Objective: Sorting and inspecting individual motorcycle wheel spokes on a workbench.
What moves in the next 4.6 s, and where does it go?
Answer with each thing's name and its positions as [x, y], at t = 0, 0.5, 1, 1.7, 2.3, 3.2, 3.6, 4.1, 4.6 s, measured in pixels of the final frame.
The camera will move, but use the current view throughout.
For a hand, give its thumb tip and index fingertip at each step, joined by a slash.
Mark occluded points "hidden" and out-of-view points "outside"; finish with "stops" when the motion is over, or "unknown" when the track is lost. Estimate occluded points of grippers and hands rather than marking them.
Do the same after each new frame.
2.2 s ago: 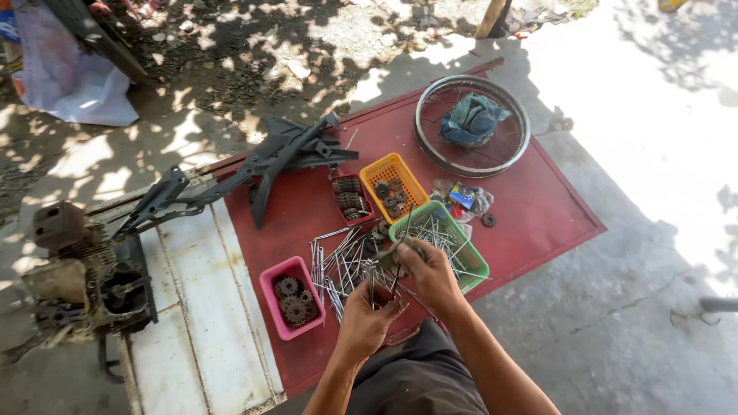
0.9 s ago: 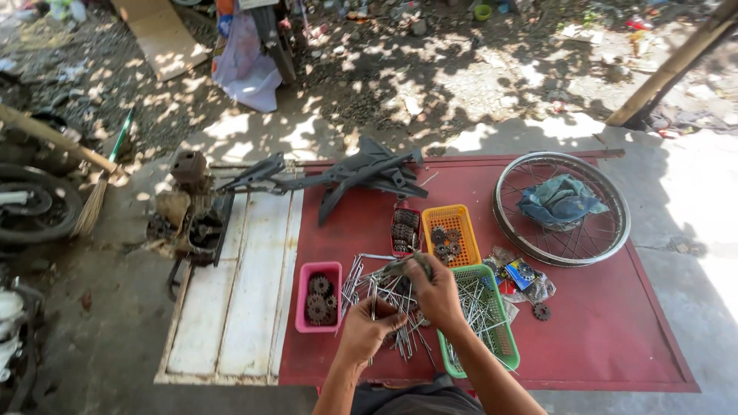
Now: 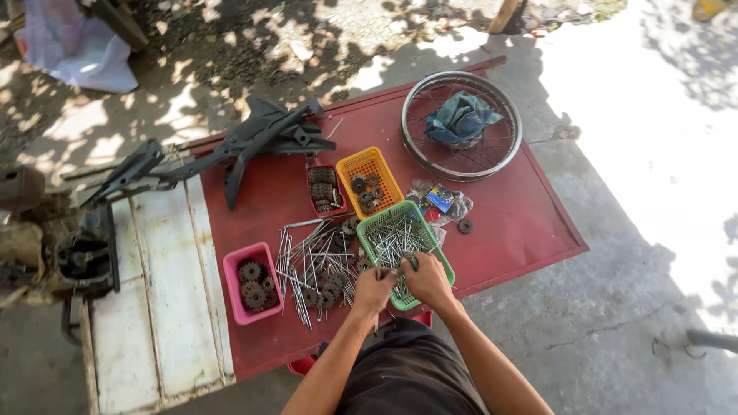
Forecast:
olive-green rag: [407, 264] [421, 234] [344, 238] [441, 242] [401, 209] [290, 233] [350, 204] [377, 221] [365, 238]
small bunch of metal spokes: [379, 282] [384, 283] [332, 260] [416, 240] [396, 224] [286, 233] [321, 247] [368, 230] [358, 246]
left hand: [394, 272]/[396, 274] [383, 271]/[401, 274] [335, 261]/[350, 271] [414, 244]/[428, 252] [404, 234]/[415, 244] [297, 251]/[300, 253] [332, 265]/[334, 266] [394, 242]/[390, 245] [391, 253]/[385, 258]
right hand: [399, 262]/[406, 272] [414, 226]/[408, 236] [331, 237]/[335, 239] [433, 236]/[430, 247] [412, 199]/[409, 199] [289, 227]/[290, 231] [370, 195]/[359, 200] [377, 209]/[376, 222] [360, 240]/[355, 241]

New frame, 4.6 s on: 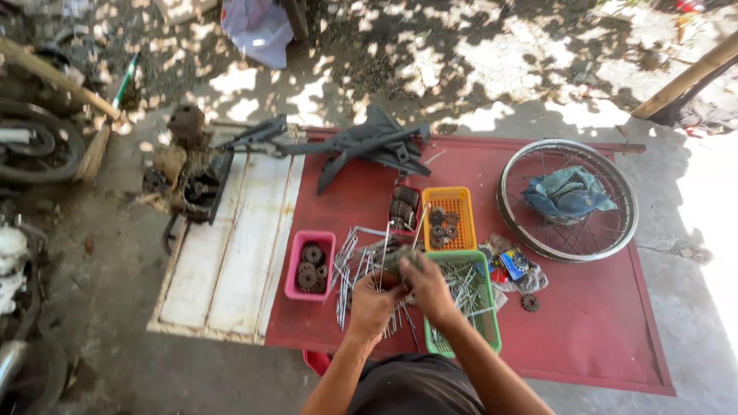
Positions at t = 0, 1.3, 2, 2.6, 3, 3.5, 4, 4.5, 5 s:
olive-green rag: [402, 258] [404, 223] [353, 242] [345, 240] [392, 223] [404, 221] [422, 212] [401, 238] [445, 293]
small bunch of metal spokes: [392, 263] [374, 248] [345, 240] [331, 239] [371, 261] [382, 258] [387, 259] [361, 264] [428, 289]
left hand: [419, 282]/[412, 285] [394, 274]/[390, 272] [366, 263]/[370, 254] [345, 260]/[353, 255] [376, 284]/[374, 283] [390, 270]/[392, 268] [387, 275]/[393, 277] [362, 288]/[363, 289] [435, 308]/[441, 310]
right hand: [396, 258]/[392, 257] [419, 227]/[413, 227] [361, 244]/[352, 248] [346, 246]/[342, 241] [405, 226]/[398, 225] [419, 223]/[408, 221] [435, 213]/[428, 212] [412, 242]/[402, 246] [438, 292]/[438, 301]

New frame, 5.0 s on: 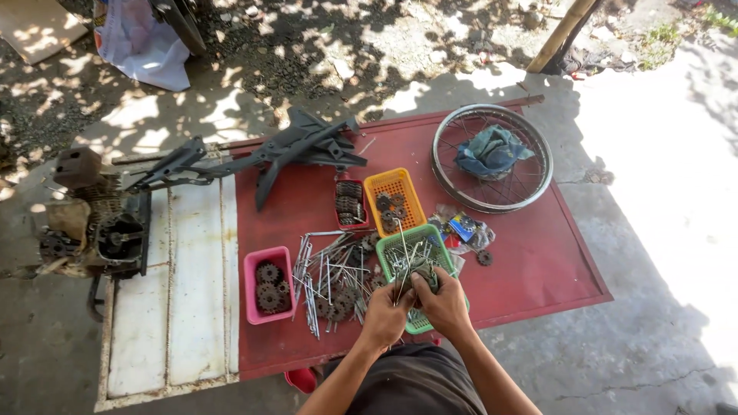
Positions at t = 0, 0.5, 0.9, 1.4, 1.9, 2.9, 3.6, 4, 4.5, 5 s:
olive-green rag: [422, 277] [467, 289] [420, 274] [344, 254] [353, 260] [409, 223] [352, 269] [360, 238] [354, 277] [373, 258]
small bunch of metal spokes: [405, 278] [425, 294] [418, 287] [342, 287] [339, 298] [402, 282] [345, 277] [344, 288] [344, 285] [379, 316]
left hand: [417, 294]/[423, 294] [427, 298]/[444, 303] [421, 295]/[430, 309] [340, 300]/[344, 296] [334, 312]/[333, 327] [407, 302]/[417, 309] [359, 300]/[363, 291] [341, 313]/[349, 318] [366, 301]/[364, 287] [389, 336]/[397, 337]
right hand: [415, 278]/[418, 287] [467, 290]/[464, 295] [436, 270]/[414, 280] [355, 257]/[344, 261] [364, 256]/[354, 264] [424, 215]/[410, 221] [355, 268]/[348, 273] [381, 238]/[373, 237] [355, 276]/[349, 285] [391, 246]/[383, 252]

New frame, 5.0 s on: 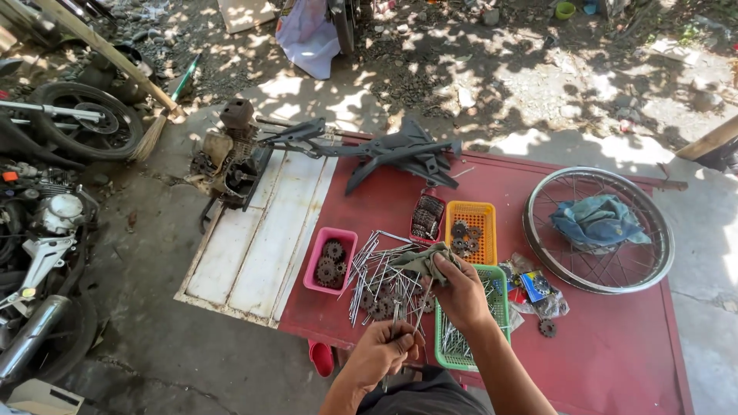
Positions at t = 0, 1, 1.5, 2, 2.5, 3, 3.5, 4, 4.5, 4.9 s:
olive-green rag: [423, 262] [394, 251] [423, 226] [454, 232] [449, 241] [420, 268] [428, 255] [437, 260] [439, 270] [449, 252]
small bunch of metal spokes: [411, 317] [368, 289] [397, 269] [433, 275] [421, 280] [390, 298] [391, 293] [427, 274] [429, 278] [418, 291]
left hand: [413, 339]/[419, 343] [366, 306]/[368, 307] [401, 291]/[385, 287] [436, 295]/[434, 295] [422, 300]/[419, 302] [389, 311]/[391, 317] [382, 312]/[379, 314] [438, 304]/[431, 300] [443, 300]/[443, 295] [419, 315]/[424, 311]
right hand: [443, 257]/[434, 260] [407, 255]/[396, 253] [439, 227]/[426, 231] [471, 231]/[462, 237] [464, 239]/[455, 248] [427, 273]/[416, 275] [446, 261]/[435, 257] [449, 261]/[433, 271] [442, 270]/[430, 280] [460, 255]/[445, 262]

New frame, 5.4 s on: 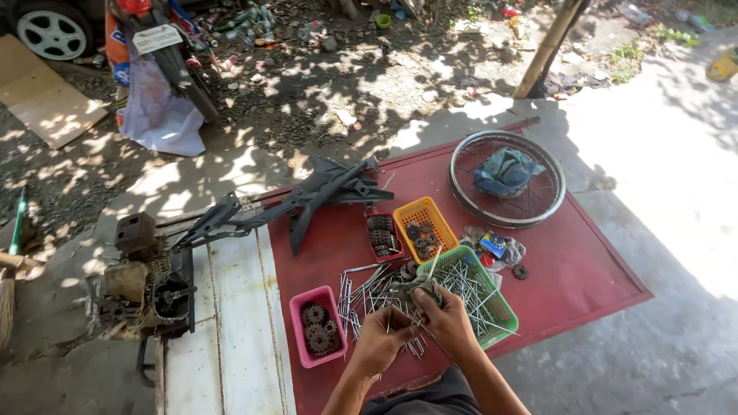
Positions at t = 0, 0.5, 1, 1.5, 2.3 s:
olive-green rag: [415, 293] [437, 272] [494, 298] [483, 291] [441, 284]
small bunch of metal spokes: [405, 314] [431, 317] [474, 319] [472, 319] [415, 321]
left hand: [420, 330]/[413, 331] [449, 335]/[441, 337] [478, 328]/[488, 334] [476, 317]/[489, 333] [412, 332]/[423, 343]
right hand: [417, 295]/[411, 301] [451, 271]/[440, 282] [495, 299]/[492, 309] [488, 293]/[484, 307] [439, 284]/[436, 295]

